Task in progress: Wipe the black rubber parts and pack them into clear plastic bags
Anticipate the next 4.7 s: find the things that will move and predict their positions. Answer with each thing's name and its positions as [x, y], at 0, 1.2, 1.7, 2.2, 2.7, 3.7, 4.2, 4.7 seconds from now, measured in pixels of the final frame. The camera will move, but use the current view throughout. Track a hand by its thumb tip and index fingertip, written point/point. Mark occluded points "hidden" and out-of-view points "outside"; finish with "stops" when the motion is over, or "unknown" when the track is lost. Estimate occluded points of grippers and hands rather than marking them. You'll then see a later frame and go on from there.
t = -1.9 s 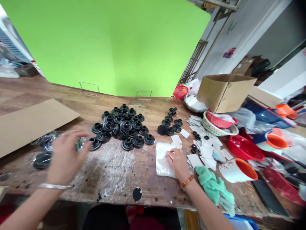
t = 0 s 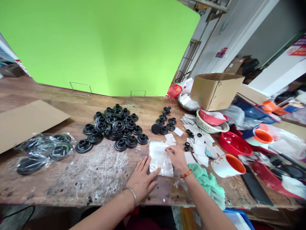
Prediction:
clear plastic bag: [162, 157] [123, 173] [116, 200] [114, 180] [117, 181] [126, 184] [74, 143] [41, 132]
black rubber disc: [131, 142] [131, 142] [131, 142] [131, 143] [127, 153] [125, 177] [73, 142] [42, 131]
left hand: [154, 182]/[161, 169] [116, 163]/[114, 175] [93, 168]/[89, 176] [109, 170]/[110, 172] [124, 162]/[124, 164] [117, 161]/[116, 165] [62, 124]/[61, 126] [46, 123]/[49, 125]
right hand: [167, 149]/[166, 152] [125, 164]/[125, 177] [114, 167]/[119, 178] [134, 141]/[128, 141] [130, 154]/[128, 150] [130, 162]/[131, 166] [138, 155]/[139, 155] [165, 151]/[163, 151]

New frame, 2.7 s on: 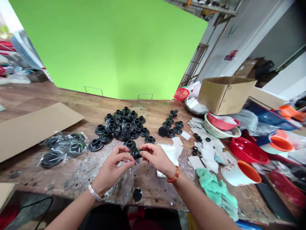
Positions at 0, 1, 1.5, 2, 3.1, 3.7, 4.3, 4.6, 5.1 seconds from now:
clear plastic bag: [125, 180] [135, 184] [88, 142] [61, 130] stops
black rubber disc: [135, 153] [134, 176] [88, 141] [62, 130] stops
clear plastic bag: hidden hidden hidden hidden [168, 157] [135, 180] [119, 192] [118, 182] [121, 172]
black rubber disc: [130, 144] [130, 144] [130, 144] [130, 144] [130, 144] [130, 144] [130, 144] [128, 147] [126, 154]
left hand: [133, 161]/[134, 163] [128, 160]/[126, 163] [82, 123]/[80, 125] [67, 122]/[68, 125] [162, 147]/[163, 147] [135, 165]/[132, 175] [114, 161]/[112, 174] [119, 170]/[117, 172] [125, 160]/[125, 160]
right hand: [139, 154]/[137, 151] [139, 162]/[139, 165] [147, 156]/[147, 156] [172, 153]/[170, 154] [172, 164]/[171, 150] [143, 168]/[145, 173] [129, 165]/[134, 171] [131, 146]/[124, 142] [128, 150]/[129, 153]

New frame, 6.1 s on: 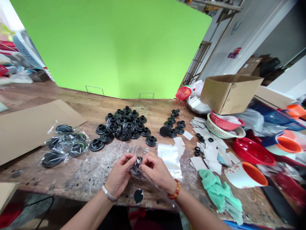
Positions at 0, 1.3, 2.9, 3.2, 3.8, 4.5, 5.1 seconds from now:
clear plastic bag: [138, 172] [139, 182] [72, 139] stops
black rubber disc: [137, 166] [138, 175] [72, 139] stops
clear plastic bag: hidden hidden hidden hidden [177, 152] [143, 166] [130, 170]
left hand: [137, 158]/[135, 158] [136, 164]/[132, 166] [108, 141]/[106, 140] [165, 178]/[169, 174] [163, 182]/[170, 174] [141, 160]/[142, 160] [123, 157]/[123, 163]
right hand: [142, 166]/[144, 170] [139, 169]/[142, 169] [172, 159]/[170, 160] [175, 159]/[173, 161] [188, 151]/[187, 153] [148, 164]/[147, 162] [136, 153]/[141, 169]

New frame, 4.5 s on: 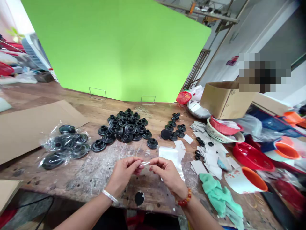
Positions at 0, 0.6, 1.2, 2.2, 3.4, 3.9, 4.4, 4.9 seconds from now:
clear plastic bag: [145, 167] [134, 171] [133, 164] [144, 171] [82, 126] [88, 125] stops
black rubber disc: [153, 143] [153, 143] [138, 142] [143, 169] [83, 126] [89, 125] stops
black rubber disc: [99, 146] [99, 146] [99, 146] [99, 146] [99, 146] [106, 155] [142, 164] [142, 164]
left hand: [143, 161]/[145, 161] [126, 157]/[125, 164] [135, 167]/[138, 170] [142, 159]/[139, 161] [84, 123]/[83, 123] [109, 153]/[107, 150] [144, 163]/[144, 159] [145, 165]/[145, 159]
right hand: [150, 166]/[149, 163] [139, 154]/[143, 170] [140, 139]/[139, 138] [149, 161]/[147, 163] [161, 157]/[158, 157] [176, 159]/[174, 159] [175, 159]/[174, 161] [186, 152]/[183, 152]

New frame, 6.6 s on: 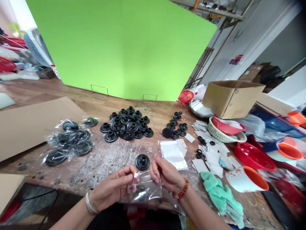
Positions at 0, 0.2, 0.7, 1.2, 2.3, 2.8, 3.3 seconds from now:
clear plastic bag: [146, 190] [134, 189] [143, 176] [149, 190] [145, 191] [147, 183] [143, 181]
black rubber disc: [142, 162] [142, 162] [139, 155] [150, 170] [146, 168] [147, 176] [140, 170]
left hand: [135, 174]/[134, 179] [134, 179]/[132, 182] [141, 174]/[143, 177] [149, 169]/[147, 173] [145, 159]/[144, 163] [143, 159]/[142, 164] [140, 171]/[143, 166]
right hand: [153, 154]/[155, 174] [148, 159]/[141, 155] [145, 151]/[144, 149] [152, 169]/[143, 162] [152, 162]/[150, 165] [153, 167]/[150, 170] [149, 168]/[144, 168]

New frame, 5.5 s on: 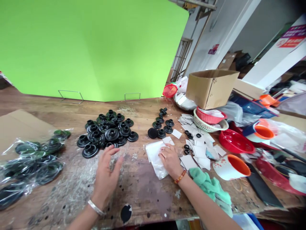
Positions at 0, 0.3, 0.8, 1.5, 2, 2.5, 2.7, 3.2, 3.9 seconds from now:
clear plastic bag: hidden hidden [161, 157] [182, 144] [140, 177] [124, 179] [122, 171] [116, 167] [125, 178]
black rubber disc: [133, 136] [133, 136] [133, 136] [133, 136] [133, 136] [133, 136] [133, 136] [132, 137] [127, 154]
left hand: [121, 157]/[119, 151] [150, 184]/[154, 170] [154, 193]/[161, 175] [155, 194]/[161, 175] [137, 164]/[136, 171] [124, 159]/[123, 167] [117, 162]/[117, 166] [111, 165]/[109, 168] [121, 168]/[125, 169]
right hand: [160, 153]/[158, 153] [161, 153]/[159, 154] [166, 154]/[165, 149] [188, 139]/[183, 138] [142, 166]/[138, 169] [128, 159]/[129, 166] [126, 158]/[130, 167] [131, 138]/[127, 134] [122, 152]/[130, 151]

